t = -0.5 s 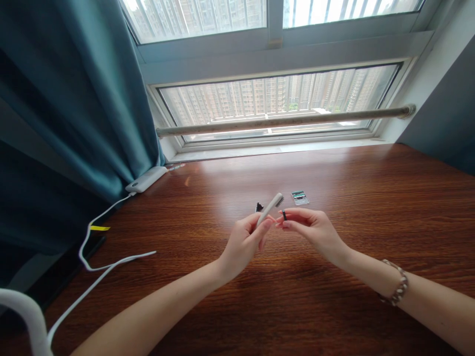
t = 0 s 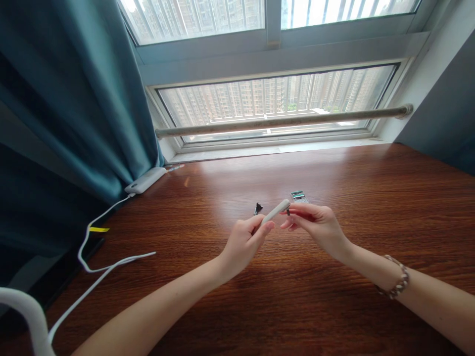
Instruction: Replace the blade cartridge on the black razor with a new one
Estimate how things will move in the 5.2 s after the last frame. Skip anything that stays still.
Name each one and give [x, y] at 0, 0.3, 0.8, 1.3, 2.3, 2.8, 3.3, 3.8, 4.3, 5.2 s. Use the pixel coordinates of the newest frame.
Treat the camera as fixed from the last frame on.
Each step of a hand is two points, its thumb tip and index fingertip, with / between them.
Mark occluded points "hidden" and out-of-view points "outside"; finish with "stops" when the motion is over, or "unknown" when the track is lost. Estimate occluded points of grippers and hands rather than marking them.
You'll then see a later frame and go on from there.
white toothbrush: [265, 221] [269, 224] [266, 220] [263, 218] [254, 213] [252, 228] [257, 240] [284, 243] [280, 230] [280, 230]
green and black blade cartridge: [288, 211] [292, 212] [287, 213] [287, 213] [289, 207] [283, 220] [294, 201] [307, 185] [308, 188] [295, 203]
green and black blade cartridge: [297, 193] [297, 193] [297, 193] [297, 193] [297, 193] [297, 193] [297, 193] [297, 193] [297, 193] [284, 197]
clear plastic cartridge tray: [299, 198] [299, 198] [299, 198] [299, 198] [299, 198] [299, 198] [299, 198] [299, 198] [299, 198] [288, 204]
left hand: [271, 223]/[272, 235] [275, 227]/[276, 238] [273, 223]/[274, 236] [271, 222]/[261, 237] [263, 210]/[264, 221] [259, 209]/[264, 218] [269, 220]/[268, 230] [284, 221]/[280, 223] [294, 211]/[284, 202] [294, 220]/[280, 203]
right hand: [291, 218]/[285, 209] [288, 220]/[285, 210] [288, 223]/[287, 199] [289, 228]/[294, 191] [290, 218]/[295, 188] [288, 230]/[278, 213] [299, 197]/[291, 198] [312, 184]/[309, 184] [314, 186]/[311, 184] [305, 196]/[303, 196]

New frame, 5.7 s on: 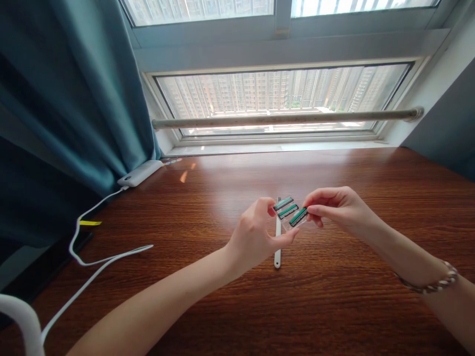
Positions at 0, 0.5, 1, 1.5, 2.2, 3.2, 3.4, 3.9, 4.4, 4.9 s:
green and black blade cartridge: [284, 203] [281, 202] [282, 201] [284, 200] [290, 204] [294, 202] [295, 201] [294, 203] [292, 201] [291, 198]
left hand: [294, 231]/[277, 211] [294, 229]/[275, 208] [292, 229]/[275, 209] [297, 232]/[277, 205] [301, 241]/[284, 207] [299, 242]/[284, 205] [298, 232]/[287, 201] [294, 225]/[287, 203] [294, 220]/[287, 199] [298, 229]/[284, 199]
right hand: [308, 211]/[304, 210] [309, 209]/[305, 210] [307, 211]/[302, 211] [304, 216]/[303, 207] [300, 227]/[298, 208] [302, 225]/[303, 227] [301, 225]/[308, 227] [300, 225]/[314, 230] [300, 224]/[307, 231] [305, 219]/[302, 217]

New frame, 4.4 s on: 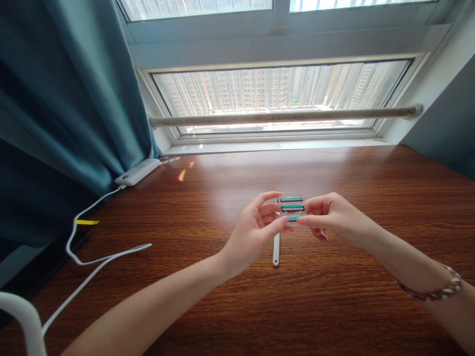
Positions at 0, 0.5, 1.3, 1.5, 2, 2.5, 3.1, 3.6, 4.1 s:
green and black blade cartridge: [295, 219] [295, 216] [296, 219] [296, 220] [297, 219] [301, 229] [302, 229] [304, 231] [307, 232]
green and black blade cartridge: [290, 199] [289, 196] [290, 200] [290, 200] [290, 200] [298, 208] stops
clear plastic cartridge tray: [292, 210] [292, 207] [293, 210] [293, 210] [294, 211] [299, 220] [301, 220] [302, 222] [305, 223]
left hand: [292, 218]/[285, 197] [296, 227]/[282, 197] [296, 230]/[284, 200] [296, 230]/[284, 200] [297, 229]/[286, 201] [300, 240]/[290, 209] [300, 243]/[293, 212] [304, 247]/[292, 211] [307, 250]/[292, 211]
right hand: [298, 222]/[305, 229] [303, 217]/[300, 215] [303, 219]/[298, 217] [303, 219]/[300, 221] [302, 220]/[302, 208] [306, 210]/[303, 209] [307, 210]/[302, 203] [311, 217]/[300, 213] [317, 214]/[309, 216]

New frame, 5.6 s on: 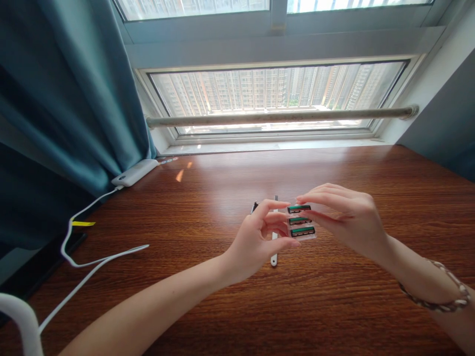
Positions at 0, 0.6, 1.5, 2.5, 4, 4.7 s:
white toothbrush: [275, 235] [275, 235] [275, 235] [275, 235] [275, 235] [286, 225]
green and black blade cartridge: [302, 231] [304, 236] [305, 237] [317, 207] stops
green and black blade cartridge: [299, 209] [301, 213] [311, 196] [320, 194] [284, 218] [268, 197]
clear plastic cartridge tray: [301, 222] [302, 227] [303, 227] [316, 205] stops
left hand: [302, 250]/[290, 213] [304, 253]/[294, 216] [303, 252]/[293, 214] [288, 241]/[287, 228] [293, 233]/[291, 211] [274, 206]/[272, 190]
right hand: [306, 211]/[299, 206] [302, 219]/[298, 213] [316, 195]/[313, 192] [315, 193]/[321, 198] [291, 224]/[281, 211] [292, 234]/[285, 225]

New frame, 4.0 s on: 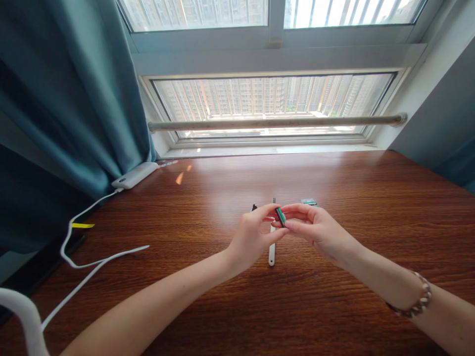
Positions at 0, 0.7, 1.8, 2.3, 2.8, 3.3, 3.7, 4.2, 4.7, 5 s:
white toothbrush: [272, 237] [284, 226] [331, 234] [320, 235] [321, 230] [317, 227] [319, 224] [320, 222] [317, 228] [319, 226]
green and black blade cartridge: [281, 217] [266, 197] [285, 225] [289, 234] [291, 235] [289, 232] [289, 228] [289, 226] [286, 224] [284, 221]
left hand: [289, 231]/[287, 211] [271, 206]/[270, 191] [291, 243]/[289, 216] [293, 252]/[293, 228] [295, 254]/[297, 231] [297, 250]/[296, 226] [295, 244]/[297, 218] [295, 240]/[298, 228] [292, 229]/[297, 224] [293, 236]/[288, 209]
right hand: [287, 222]/[279, 211] [289, 234]/[283, 226] [335, 239]/[323, 220] [330, 239]/[318, 225] [329, 235]/[321, 226] [327, 232]/[320, 223] [329, 231]/[322, 223] [329, 230]/[322, 223] [327, 235]/[319, 228] [328, 233]/[318, 229]

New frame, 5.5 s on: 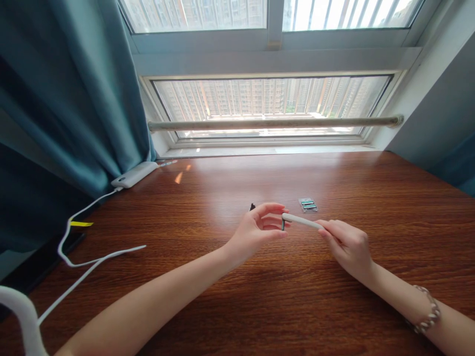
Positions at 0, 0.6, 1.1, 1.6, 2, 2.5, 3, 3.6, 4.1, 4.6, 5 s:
left hand: [288, 236]/[285, 211] [289, 237]/[288, 212] [286, 230]/[289, 208] [289, 235]/[289, 228] [287, 236]/[286, 228] [286, 232]/[286, 214] [287, 239]/[287, 211] [290, 235]/[289, 210] [290, 237]/[291, 216] [289, 237]/[290, 215] [290, 239]/[292, 221]

